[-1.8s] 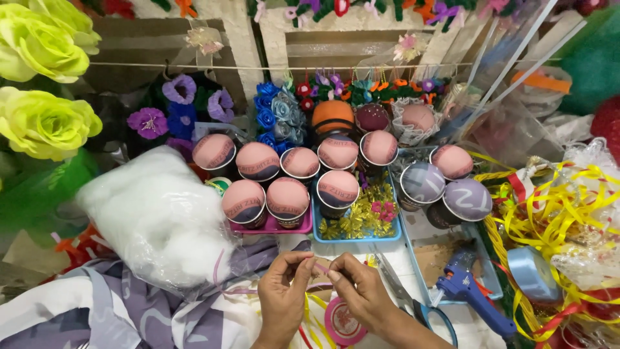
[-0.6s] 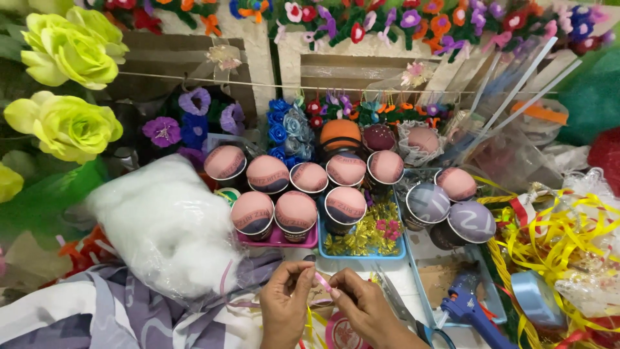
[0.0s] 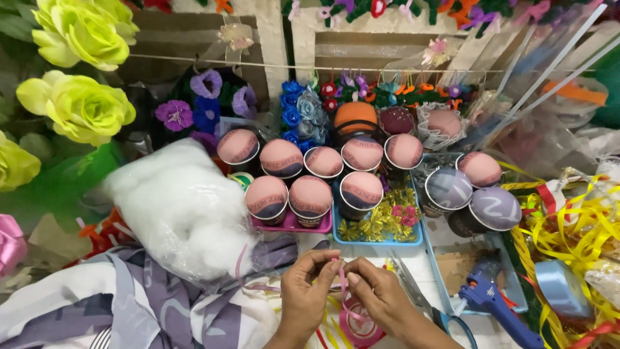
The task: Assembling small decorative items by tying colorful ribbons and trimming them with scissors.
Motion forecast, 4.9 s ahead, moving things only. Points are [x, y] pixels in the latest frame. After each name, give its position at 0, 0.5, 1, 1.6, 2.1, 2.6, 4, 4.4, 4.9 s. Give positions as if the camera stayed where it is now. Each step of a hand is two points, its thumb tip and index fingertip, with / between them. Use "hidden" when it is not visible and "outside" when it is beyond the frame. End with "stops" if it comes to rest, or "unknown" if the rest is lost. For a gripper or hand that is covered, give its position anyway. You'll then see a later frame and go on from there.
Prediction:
thin pink ribbon: [341, 273] [342, 272] [351, 273] [352, 280] [354, 273] [356, 276] [322, 264] [310, 259] [348, 284]
left hand: [336, 263]/[339, 254] [341, 265]/[337, 244] [349, 274]/[341, 244] [350, 282]/[351, 251] [349, 273]/[340, 247] [360, 279]/[356, 276] [320, 253]/[322, 251] [305, 246]/[305, 243] [347, 273]/[347, 273]
right hand: [349, 273]/[341, 279] [354, 266]/[348, 261] [362, 270]/[347, 259] [355, 277]/[340, 266] [363, 268]/[357, 274] [357, 271]/[359, 282] [401, 263]/[396, 270] [426, 260]/[421, 268] [408, 258]/[403, 267]

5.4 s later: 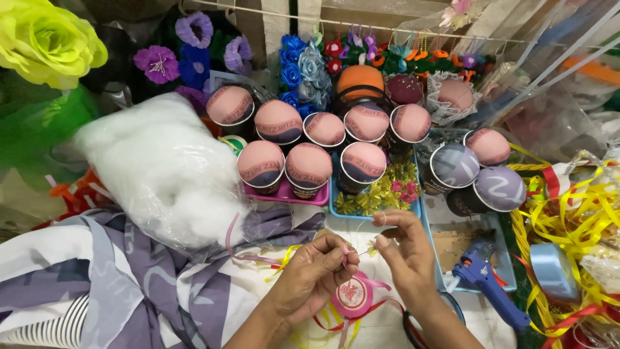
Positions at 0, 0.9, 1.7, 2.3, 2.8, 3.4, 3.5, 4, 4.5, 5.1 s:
blue and black scissors: [412, 323] [412, 323] [412, 323] [412, 323] [412, 282] [416, 293] [418, 293] [445, 307] [389, 317] [375, 302]
right hand: [382, 237]/[380, 222] [369, 249]/[367, 256] [362, 250]/[364, 257] [378, 236]/[380, 244] [422, 306]/[426, 296] [439, 335]/[442, 301] [445, 334]/[452, 303] [459, 346]/[454, 343] outside [392, 329]/[378, 347]

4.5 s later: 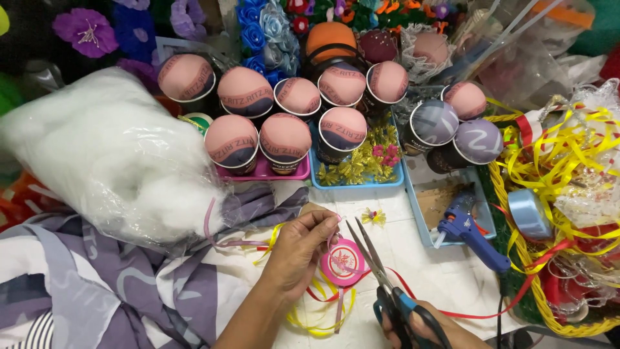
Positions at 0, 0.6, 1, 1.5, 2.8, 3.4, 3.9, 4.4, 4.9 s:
thin pink ribbon: [332, 233] [335, 234] [335, 234] [335, 234] [337, 240] [340, 238] [349, 259] [350, 248] [342, 238]
blue and black scissors: [385, 285] [373, 274] [373, 273] [376, 273] [411, 295] [424, 270] [418, 317] stops
small gold tinsel flower: [373, 217] [373, 217] [373, 217] [373, 217] [373, 217] [373, 217] [373, 217] [371, 225] [363, 198]
left hand: [338, 223]/[338, 220] [339, 224]/[341, 221] [337, 224]/[339, 221] [338, 225]/[340, 222] [340, 227]/[344, 226] [335, 229]/[337, 230] [352, 259]/[354, 259] [346, 245]/[350, 245] [339, 237]/[343, 237]
right hand: [410, 311]/[384, 317] [386, 294]/[373, 312] [385, 292]/[378, 308] [386, 294]/[381, 311] [451, 319]/[417, 317] [438, 287]/[442, 287] [432, 263]/[429, 250] [385, 222]/[385, 223] [375, 192]/[377, 198]

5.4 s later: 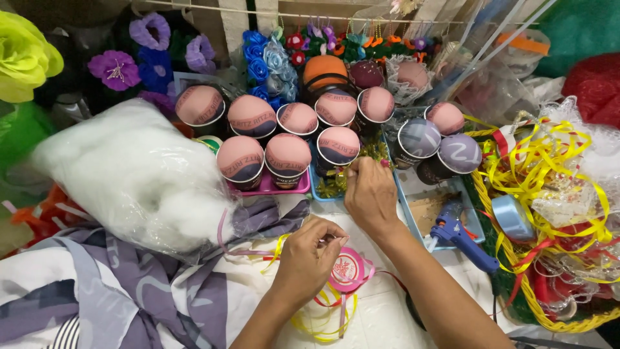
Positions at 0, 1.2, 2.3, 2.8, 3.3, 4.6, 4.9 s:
thin pink ribbon: [343, 241] [343, 240] [315, 243] [312, 239] [315, 232] stops
left hand: [341, 240]/[343, 239] [340, 240]/[344, 239] [316, 217]/[317, 214] stops
right hand: [354, 170]/[355, 173] [354, 170]/[356, 172] [324, 201]/[325, 208] [313, 183]/[316, 192] [319, 210]/[321, 215] [320, 217]/[322, 221] [321, 215]/[322, 220]

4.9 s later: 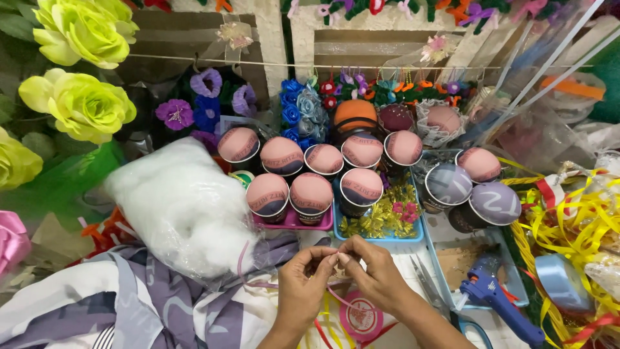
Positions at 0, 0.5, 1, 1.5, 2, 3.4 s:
thin pink ribbon: [335, 269] [338, 265] [338, 258] [342, 259] [329, 259] [317, 282]
left hand: [334, 257]/[337, 253] [336, 260]/[341, 253] [334, 258]/[337, 261] [339, 261]/[342, 265] [325, 253]/[330, 250] [318, 268]/[320, 273]
right hand: [340, 254]/[341, 260] [342, 255]/[344, 262] [344, 254]/[340, 249] [349, 246]/[350, 259] [344, 263]/[326, 241] [382, 254]/[384, 244]

